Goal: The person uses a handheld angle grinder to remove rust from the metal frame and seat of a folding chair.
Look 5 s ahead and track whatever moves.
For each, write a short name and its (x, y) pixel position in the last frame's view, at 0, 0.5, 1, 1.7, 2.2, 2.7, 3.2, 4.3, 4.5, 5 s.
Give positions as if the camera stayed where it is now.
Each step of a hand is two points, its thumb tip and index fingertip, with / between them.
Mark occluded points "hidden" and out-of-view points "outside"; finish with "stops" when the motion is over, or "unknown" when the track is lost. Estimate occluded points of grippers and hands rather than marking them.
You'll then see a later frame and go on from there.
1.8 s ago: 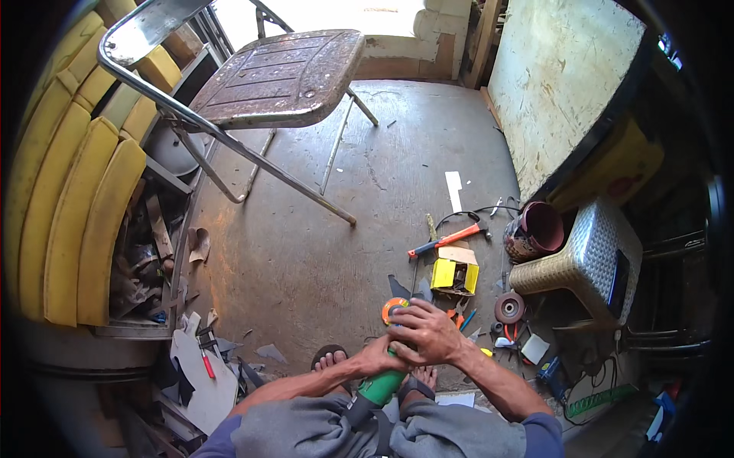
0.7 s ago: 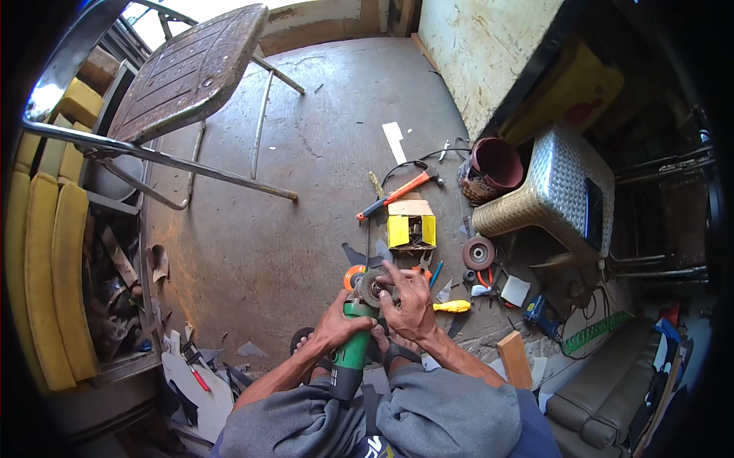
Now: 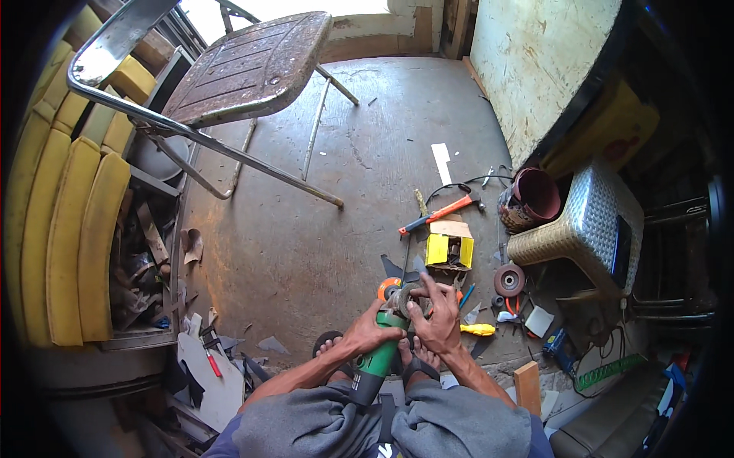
green angle grinder: (382, 349) (383, 348) (363, 344) (364, 345) (362, 350) (367, 351) (365, 348) (370, 349) (371, 350) (389, 344)
small worn gray disc: (413, 300) (413, 299) (485, 292) stops
brown flap disc with orange label: (390, 290) (390, 290) (390, 290) (389, 300) (385, 288) (371, 302) (364, 301) (379, 300) (339, 309) (306, 346)
left hand: (404, 333)/(390, 304) (404, 334)/(389, 308) (378, 324)/(360, 309) (378, 325)/(363, 308) (377, 329)/(368, 309) (382, 331)/(376, 306) (379, 329)/(371, 306) (386, 330)/(380, 303) (390, 330)/(381, 305) (401, 329)/(395, 300)
right hand: (413, 308)/(421, 276) (401, 313)/(422, 278) (419, 300)/(424, 278) (400, 293)/(403, 271) (392, 303)/(392, 295) (398, 315)/(393, 304) (400, 316)/(391, 304) (417, 305)/(419, 299) (391, 300)/(389, 289) (418, 296)/(403, 285)

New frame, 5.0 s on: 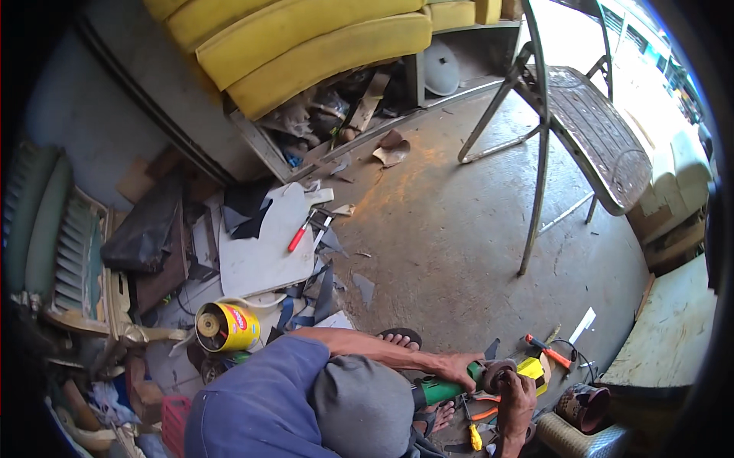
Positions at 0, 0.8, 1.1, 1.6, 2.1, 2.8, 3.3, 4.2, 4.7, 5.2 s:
green angle grinder: (445, 389) (435, 380) (435, 380) (434, 381) (434, 381) (433, 381) (437, 375) (460, 376) (457, 371) (450, 370)
brown flap disc with orange label: (500, 377) (497, 362) (496, 365) (491, 368) (491, 368) (495, 367) (494, 367) (537, 370) (518, 368) (517, 369)
left hand: (470, 393)/(481, 370) (463, 382)/(472, 356) (462, 382)/(471, 355) (462, 384)/(470, 357) (462, 384)/(471, 357) (462, 385)/(468, 358) (463, 382)/(468, 357) (493, 379)/(502, 350) (484, 378)/(493, 340) (481, 378)/(488, 344)
right hand: (504, 388)/(510, 373) (498, 372)/(506, 363) (494, 378)/(503, 370) (493, 390)/(500, 381) (495, 387)/(500, 377) (496, 385)/(499, 376) (493, 382)/(498, 372) (504, 376)/(567, 356) (510, 364)/(535, 350) (504, 371)/(534, 353)

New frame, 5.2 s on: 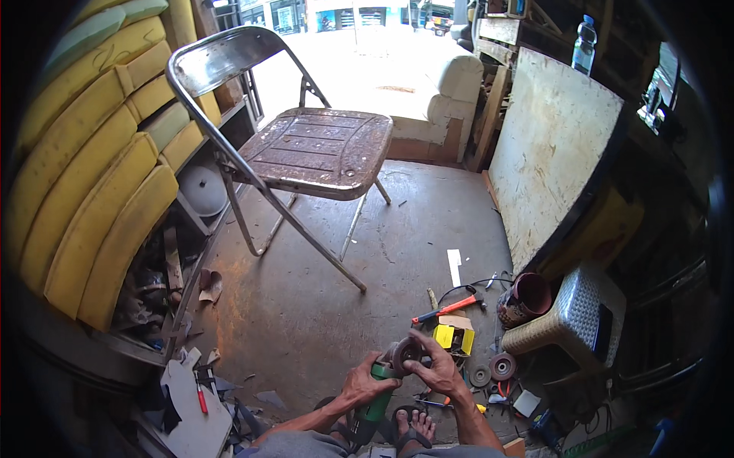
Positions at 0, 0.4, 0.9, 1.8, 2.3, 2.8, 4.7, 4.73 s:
green angle grinder: (375, 398) (374, 404) (396, 381) (446, 356) (454, 353) (438, 297) (428, 205) (427, 205)
brown flap disc with orange label: (408, 356) (411, 360) (400, 325) (461, 302) (465, 305) (397, 253) (391, 197) (390, 197)
rusty metal folding chair: (312, 149) (312, 149) (312, 149) (312, 149) (309, 150) (300, 207) (282, 208) (282, 208)
left hand: (399, 383)/(384, 358) (400, 388)/(386, 363) (406, 355)/(388, 327) (427, 404)/(425, 367) (310, 226)/(307, 226) (243, 274)/(262, 283) (247, 278)/(265, 283) (248, 278)/(266, 283)
right hand: (402, 366)/(415, 333) (407, 365)/(412, 342) (407, 371)/(386, 369) (461, 342)/(442, 341) (446, 354)/(450, 346) (424, 322)/(450, 287) (441, 233)/(455, 197) (442, 232)/(457, 195)

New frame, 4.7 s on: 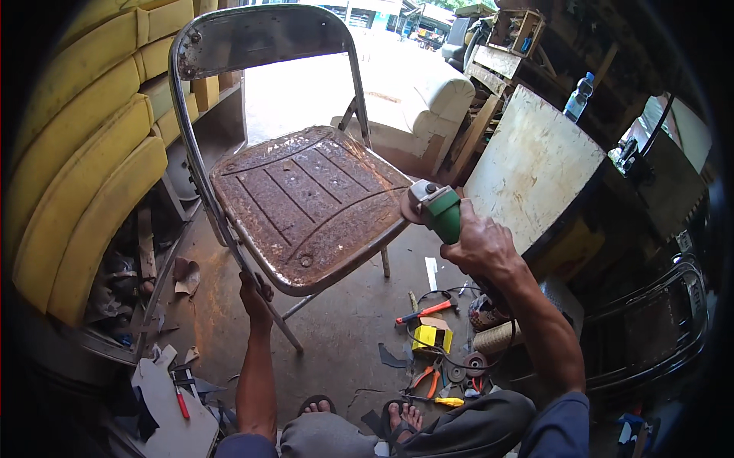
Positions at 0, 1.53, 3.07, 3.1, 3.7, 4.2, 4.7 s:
green angle grinder: (445, 218) (429, 177) (465, 196) (461, 194) (440, 176) (468, 198) (462, 195)
brown flap disc with orange label: (412, 206) (401, 164) (428, 193) (424, 191) (400, 173) (437, 193) (427, 185)
right hand: (457, 242)/(470, 212) (421, 191)/(443, 167) (458, 219)/(469, 200) (453, 215)/(464, 197) (429, 190)/(445, 181) (472, 226)/(481, 196) (469, 222)/(477, 190)

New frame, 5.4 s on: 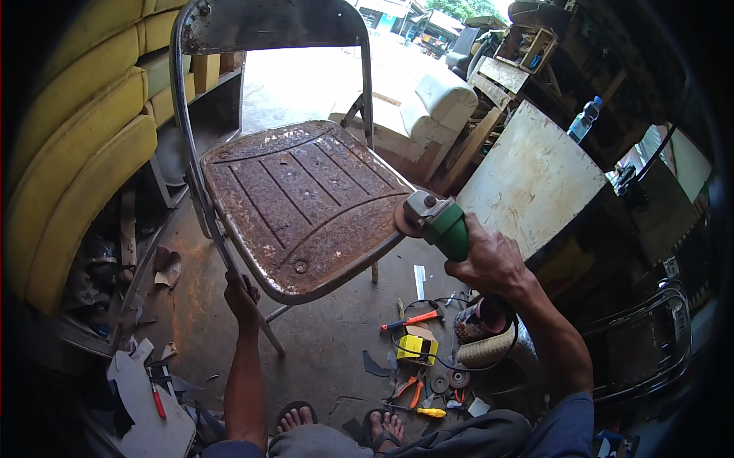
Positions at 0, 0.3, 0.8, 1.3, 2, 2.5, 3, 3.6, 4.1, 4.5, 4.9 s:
green angle grinder: (447, 230) (422, 245) (378, 273) (358, 280) (332, 263) (324, 254) (307, 236) (303, 222) (288, 207) (275, 193) (266, 180)
brown flap disc with orange label: (408, 219) (377, 231) (321, 258) (296, 268) (274, 256) (267, 250) (253, 238) (253, 221) (240, 208) (230, 197) (228, 184)
left hand: (224, 271)/(244, 283) (227, 270)/(247, 283) (232, 269)/(251, 282) (233, 269)/(253, 284) (232, 270)/(253, 283) (234, 271)/(255, 283) (237, 270)/(254, 286) (238, 270)/(256, 284) (240, 270)/(257, 285) (244, 271)/(258, 287) (249, 270)/(263, 285)
right hand: (457, 265)/(466, 224) (436, 281)/(443, 231) (396, 314)/(403, 258) (374, 324)/(379, 258) (349, 308)/(357, 249) (337, 294)/(345, 235) (318, 278)/(330, 220) (312, 264)/(327, 211) (294, 245)/(310, 198) (277, 227)/(296, 182) (264, 213)/(282, 169)

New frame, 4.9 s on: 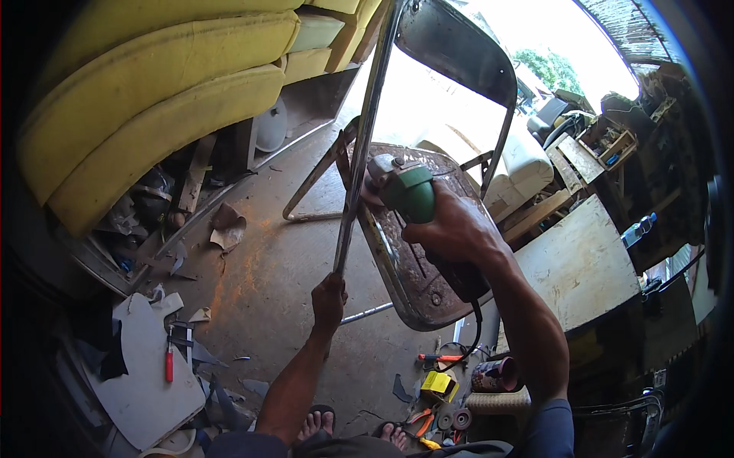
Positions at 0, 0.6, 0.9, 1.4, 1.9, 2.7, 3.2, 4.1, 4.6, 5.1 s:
green angle grinder: (415, 202) (413, 191) (416, 198) (425, 219) (417, 203) (392, 167) (382, 151) (380, 145) (382, 142) (396, 150)
brown flap disc with orange label: (373, 188) (370, 177) (371, 185) (378, 205) (373, 188) (363, 156) (358, 146) (357, 140) (360, 137) (372, 139)
rusty metal folding chair: (428, 226) (422, 229) (422, 230) (423, 228) (422, 229) (413, 236) (401, 241) (397, 238) (399, 237) (403, 238)
left hand: (335, 271)/(341, 289) (331, 272)/(336, 290) (329, 270)/(333, 289) (327, 268)/(334, 287) (324, 268)/(333, 286) (320, 271)/(327, 290) stops
right hand: (410, 234)/(427, 197) (408, 218)/(420, 185) (419, 231)/(429, 192) (430, 252)/(438, 211) (417, 237)/(427, 197) (391, 192)/(402, 169) (392, 178)/(398, 159) (387, 173)/(393, 150) (387, 164)/(397, 146) (399, 173)/(411, 153)

